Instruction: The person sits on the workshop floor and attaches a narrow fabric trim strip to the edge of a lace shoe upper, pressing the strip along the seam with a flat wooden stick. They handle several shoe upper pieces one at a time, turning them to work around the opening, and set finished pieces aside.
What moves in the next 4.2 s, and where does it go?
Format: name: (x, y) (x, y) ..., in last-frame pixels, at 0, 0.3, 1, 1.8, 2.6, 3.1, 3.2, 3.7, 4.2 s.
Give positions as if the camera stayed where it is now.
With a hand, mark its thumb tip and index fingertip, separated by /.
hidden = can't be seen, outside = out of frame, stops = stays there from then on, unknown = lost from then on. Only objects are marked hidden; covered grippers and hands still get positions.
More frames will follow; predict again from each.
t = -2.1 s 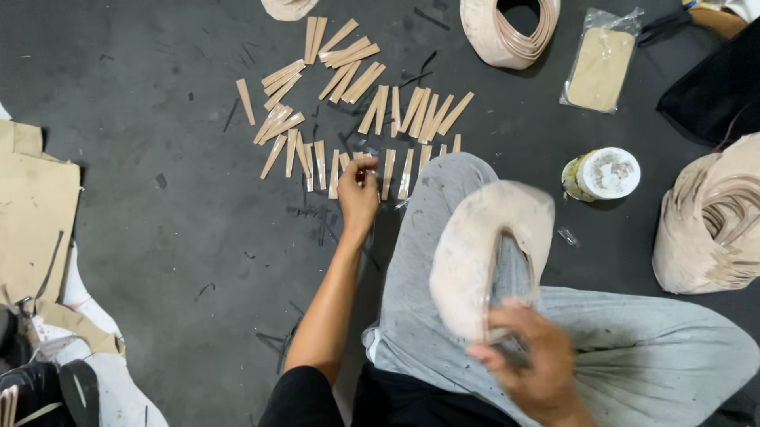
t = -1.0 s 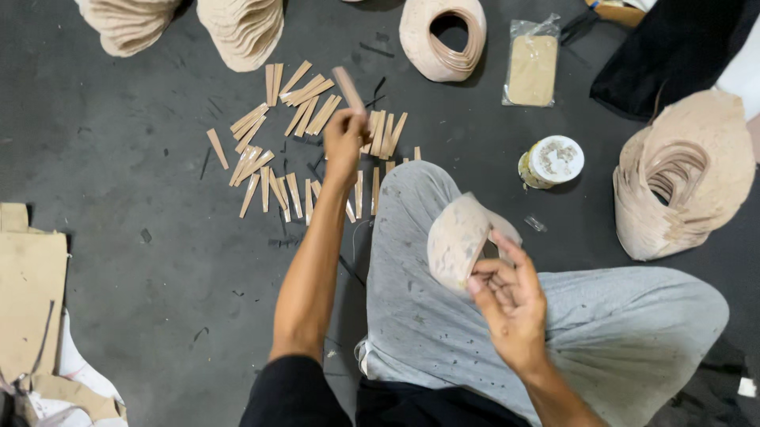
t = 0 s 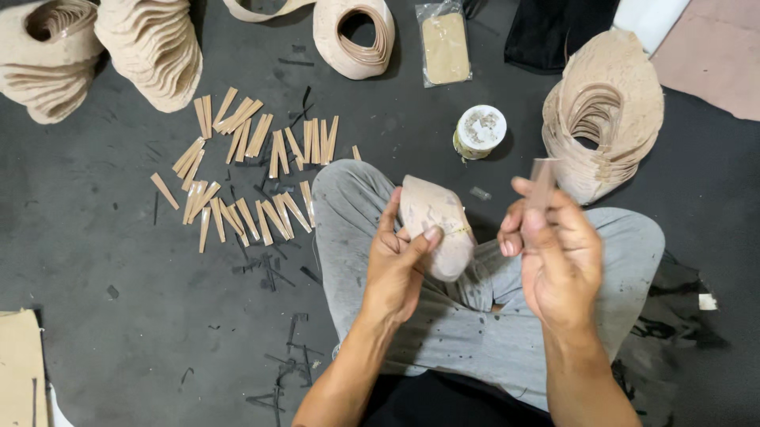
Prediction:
beige lace shoe upper: (436, 223) (449, 213) (458, 234) (458, 222) (453, 223) (452, 223) stops
narrow tan trim strip: (540, 193) (501, 208) (538, 223) (556, 217) (605, 201) (571, 194) (564, 196) (574, 196) (555, 202)
left hand: (437, 233)/(411, 189) (446, 233)/(445, 208) (463, 233)/(439, 186) (468, 245)/(463, 213) (464, 239)/(467, 223) (473, 246)/(471, 229) stops
right hand: (529, 217)/(518, 188) (521, 234)/(505, 205) (558, 226)/(579, 190) (532, 224)/(525, 210) (563, 219)/(584, 182) (536, 214)/(552, 170) (530, 216)/(546, 172) (539, 214)/(557, 171) (522, 221)/(538, 178)

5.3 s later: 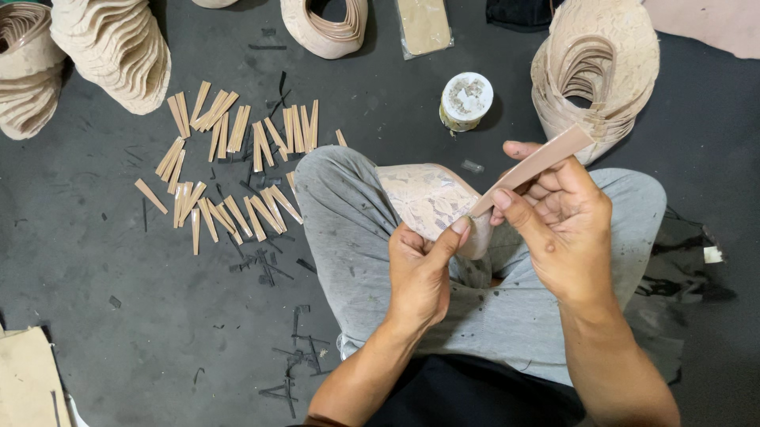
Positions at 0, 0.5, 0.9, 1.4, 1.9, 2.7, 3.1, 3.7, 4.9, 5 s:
beige lace shoe upper: (431, 203) (425, 207) (418, 207) (410, 203) (414, 198) (424, 197) (428, 196) (580, 114) (569, 178) (562, 202)
narrow tan trim strip: (531, 170) (525, 177) (520, 180) (510, 184) (472, 179) (507, 184) (497, 194) (457, 275) (478, 212) (464, 206)
left hand: (460, 225)/(457, 208) (462, 225)/(451, 209) (457, 225)/(444, 208) (452, 221)/(439, 204) (453, 225)/(442, 200) (457, 232)/(453, 207) (449, 232)/(447, 211) (431, 213)/(445, 183) (442, 214)/(455, 210) (435, 211)/(449, 208)
right hand: (497, 193)/(510, 148) (487, 202)/(501, 158) (482, 207)/(493, 161) (497, 198)/(543, 127) (468, 195)/(484, 127) (488, 212)/(493, 115) (536, 168)/(539, 116) (610, 191)/(647, 121) (544, 246)/(551, 198) (562, 252)/(576, 190)

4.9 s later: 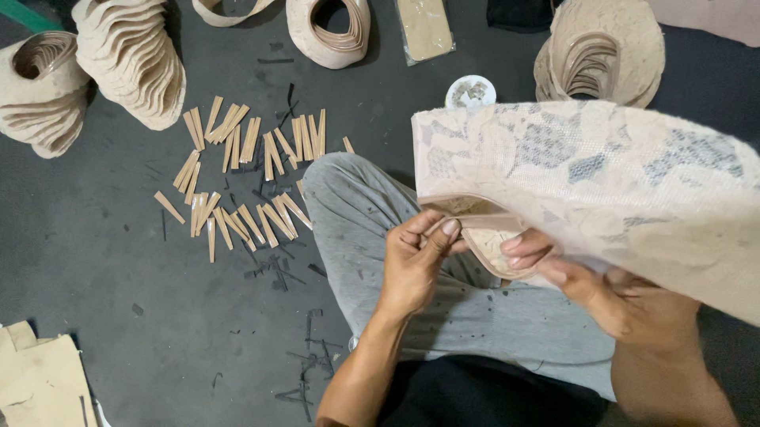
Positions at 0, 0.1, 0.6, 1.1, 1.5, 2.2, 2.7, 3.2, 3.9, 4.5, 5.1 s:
beige lace shoe upper: (576, 190) (569, 213) (528, 330) (531, 348) (511, 342) (458, 238) (465, 327) (443, 314) (451, 316) (453, 318) (447, 336)
narrow tan trim strip: (487, 222) (472, 215) (503, 239) (506, 264) (440, 272) (413, 179) (405, 203) (386, 205) (386, 203) (383, 205) (411, 238)
left hand: (451, 224)/(464, 219) (444, 221)/(458, 218) (456, 248)/(458, 217) (448, 250)/(451, 227) (413, 242)/(422, 220) (378, 205)/(392, 200) (373, 220)/(390, 203) (367, 220)/(376, 203) (382, 220)/(384, 205) (376, 224)/(374, 205) (391, 231)/(392, 220)
right hand: (551, 258)/(557, 212) (569, 266)/(581, 207) (508, 256)/(500, 230) (496, 282)/(500, 253) (452, 288)/(437, 232) (388, 202)/(384, 186) (387, 220)/(398, 201) (380, 212)/(389, 200) (383, 209)/(386, 193) (381, 210)/(382, 195) (401, 254)/(402, 234)

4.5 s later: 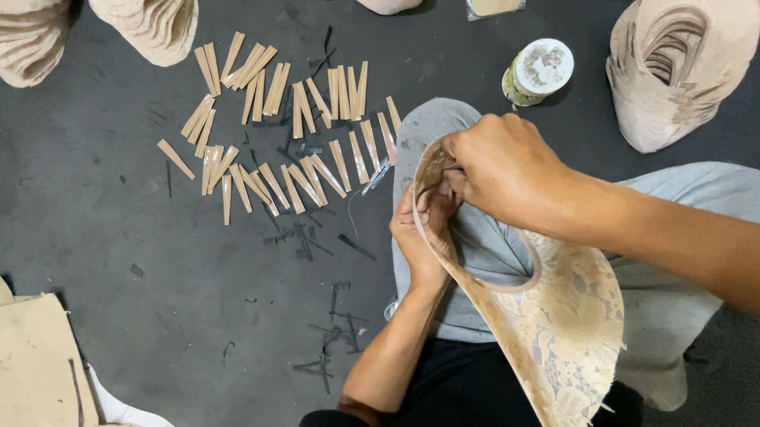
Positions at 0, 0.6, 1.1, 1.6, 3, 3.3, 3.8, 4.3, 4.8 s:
beige lace shoe upper: (528, 302) (538, 324) (561, 323) (537, 310) (480, 288) (514, 250) (515, 247) (541, 307) (595, 182)
narrow tan trim strip: (451, 171) (495, 212) (491, 192) (465, 186) (413, 199) (429, 201) (460, 204) (499, 209) (644, 217)
left hand: (440, 192)/(437, 170) (460, 201)/(460, 189) (469, 204)/(469, 193) (447, 204)/(444, 197) (403, 215)/(392, 201) (410, 215)/(400, 198) (415, 204)/(404, 193) (477, 227)/(469, 205) (510, 197)/(524, 202)
right hand: (453, 177)/(453, 159) (496, 230)/(494, 207) (511, 206)/(506, 188) (473, 200)/(467, 185) (423, 211)/(425, 201) (415, 221)/(421, 199) (424, 203)/(428, 138) (499, 218)/(492, 193) (647, 204)/(699, 160)

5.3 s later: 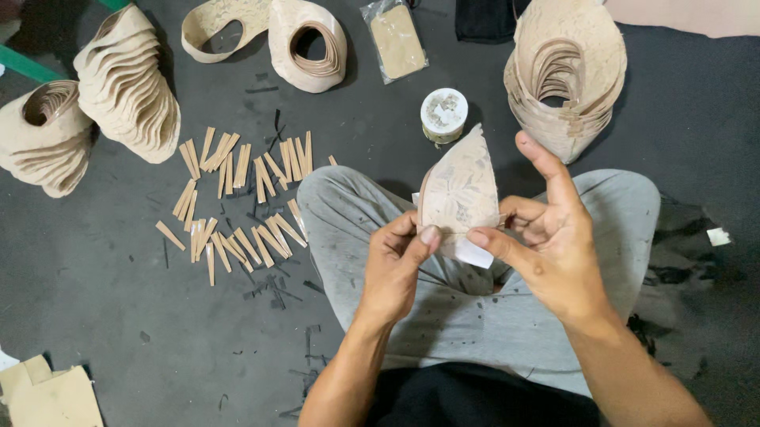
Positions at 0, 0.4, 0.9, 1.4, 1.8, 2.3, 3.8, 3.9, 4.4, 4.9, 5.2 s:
beige lace shoe upper: (461, 196) (466, 202) (476, 204) (488, 182) (349, 207) (469, 292) (523, 286) (511, 309) (482, 235) (507, 182) (504, 192)
narrow tan trim strip: hidden hidden hidden hidden (457, 228) hidden (467, 228) (466, 243) (459, 188) (461, 197) (461, 201)
left hand: (433, 230)/(444, 227) (442, 232)/(451, 229) (447, 233)/(460, 226) (394, 198)/(427, 226) (432, 222)/(436, 219) (441, 232)/(445, 219) (443, 222)/(445, 217) (445, 228)/(446, 227) (432, 246)/(432, 221) (418, 218)/(428, 208) (422, 215)/(433, 224)
right hand: (480, 239)/(527, 144) (492, 235)/(517, 142) (491, 239)/(503, 153) (506, 214)/(565, 121) (536, 216)/(558, 152) (467, 231)/(472, 166) (473, 241)/(476, 177) (476, 243)/(476, 184) (505, 204)/(506, 188) (527, 183)/(521, 178) (523, 198)/(517, 183)

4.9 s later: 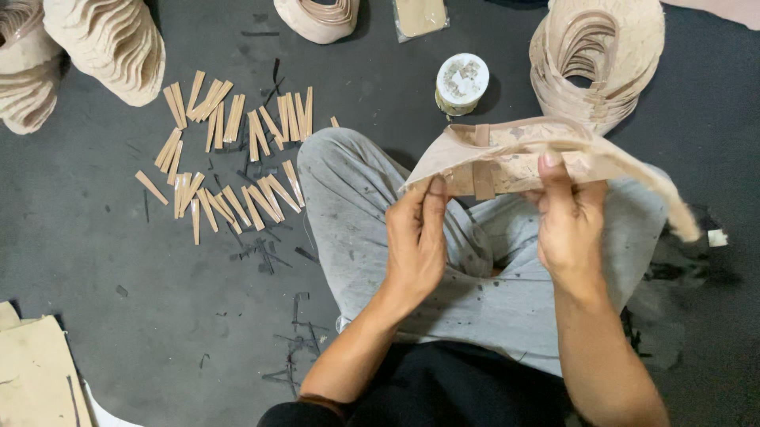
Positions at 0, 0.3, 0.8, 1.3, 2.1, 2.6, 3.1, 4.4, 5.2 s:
beige lace shoe upper: (534, 160) (528, 170) (503, 176) (488, 203) (551, 281) (532, 272) (522, 276) (659, 76) (602, 33)
narrow tan trim strip: (482, 172) (480, 176) (474, 182) (468, 148) (486, 213) hidden hidden hidden hidden
left hand: (438, 190)/(448, 180) (442, 187)/(450, 197) (430, 187)/(443, 192) (426, 195)/(440, 199) (443, 208)/(446, 187) (446, 206)/(450, 197) (450, 211)/(459, 197) (398, 194)/(394, 161) (380, 185)/(385, 164)
right hand: (551, 163)/(544, 157) (544, 178)/(538, 162) (531, 214)/(523, 184) (502, 210)/(504, 180) (508, 188)/(496, 166) (486, 212)/(477, 192) (483, 219)/(480, 200) (560, 175)/(571, 166) (683, 45)/(691, 23)

